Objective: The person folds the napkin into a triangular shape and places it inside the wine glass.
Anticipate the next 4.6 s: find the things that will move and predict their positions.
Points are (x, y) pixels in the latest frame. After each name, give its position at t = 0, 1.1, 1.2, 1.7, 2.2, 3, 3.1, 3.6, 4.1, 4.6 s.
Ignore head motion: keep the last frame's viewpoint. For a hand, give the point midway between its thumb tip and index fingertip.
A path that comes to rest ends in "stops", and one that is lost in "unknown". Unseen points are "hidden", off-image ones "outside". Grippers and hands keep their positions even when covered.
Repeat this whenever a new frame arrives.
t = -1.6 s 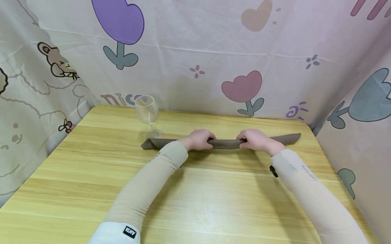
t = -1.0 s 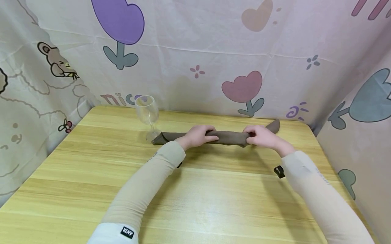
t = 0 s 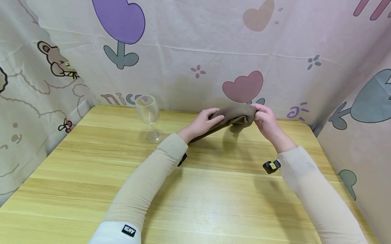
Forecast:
brown cloth napkin: (231, 116) (231, 119) (231, 119) (228, 118) (226, 119) (227, 122) (227, 122) (228, 135) (226, 131) (226, 131)
left hand: (222, 116) (228, 106) (227, 105) (225, 106) (223, 115) (218, 127) (215, 128) (219, 136) (217, 131) (219, 130)
right hand: (250, 117) (258, 113) (257, 113) (248, 113) (245, 102) (242, 111) (244, 112) (237, 134) (245, 139) (234, 142)

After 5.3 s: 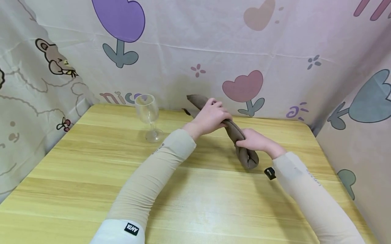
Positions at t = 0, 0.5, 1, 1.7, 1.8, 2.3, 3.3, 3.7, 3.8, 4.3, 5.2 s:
brown cloth napkin: (229, 126) (250, 122) (252, 118) (254, 116) (255, 115) (257, 114) (267, 105) (272, 97) (276, 90) (274, 69) (240, 66)
clear wine glass: (149, 117) (149, 117) (149, 117) (157, 117) (161, 117) (171, 117) (198, 116) (203, 117) (207, 118) (216, 119) (217, 121)
left hand: (226, 123) (191, 89) (136, 94) (152, 109) (156, 110) (167, 110) (196, 109) (202, 111) (205, 112) (215, 115) (216, 115)
right hand: (234, 144) (237, 139) (236, 132) (238, 127) (238, 126) (239, 125) (246, 113) (251, 104) (253, 98) (250, 78) (231, 80)

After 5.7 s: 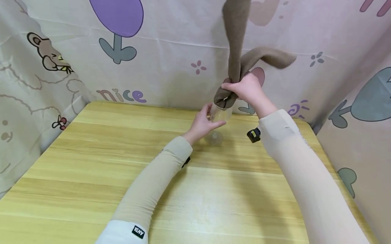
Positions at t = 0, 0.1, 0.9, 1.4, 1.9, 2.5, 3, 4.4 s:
brown cloth napkin: (237, 69) (238, 70) (226, 79) (229, 80) (219, 91) (222, 85) (220, 89) (221, 90)
right hand: (224, 81) (225, 83) (227, 92) (223, 91) (221, 100) (224, 90) (221, 91) (221, 94)

